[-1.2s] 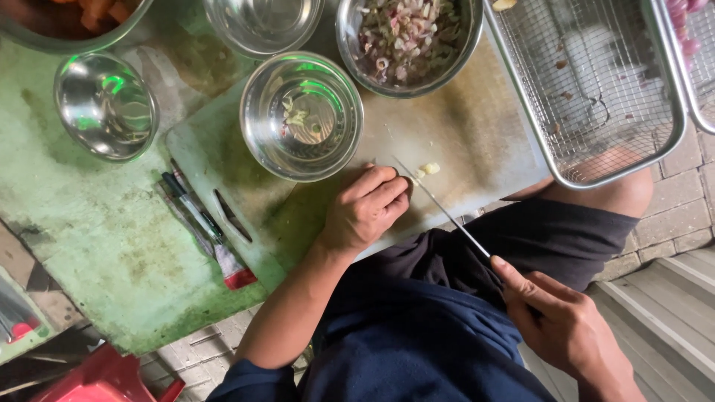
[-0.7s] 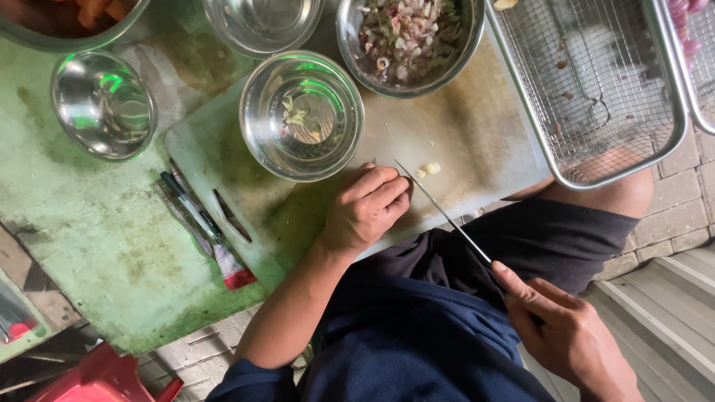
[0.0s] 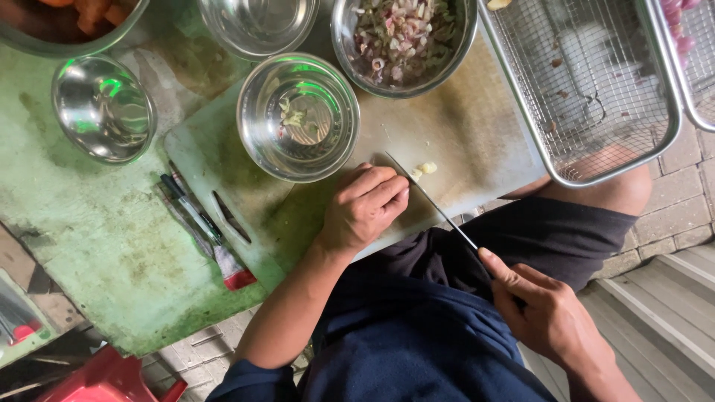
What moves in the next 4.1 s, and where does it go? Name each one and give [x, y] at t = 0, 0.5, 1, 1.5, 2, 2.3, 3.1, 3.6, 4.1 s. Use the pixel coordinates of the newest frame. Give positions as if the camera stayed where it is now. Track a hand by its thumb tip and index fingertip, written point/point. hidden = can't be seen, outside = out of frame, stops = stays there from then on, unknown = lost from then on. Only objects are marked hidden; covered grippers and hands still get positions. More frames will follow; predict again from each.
right hand: [498, 288]/[486, 250] [509, 300]/[496, 262] [509, 300]/[496, 262] [507, 303]/[494, 263] [501, 299]/[489, 261] [494, 288]/[482, 252] [504, 302]/[493, 263] [498, 299]/[486, 259] [496, 286]/[485, 248]

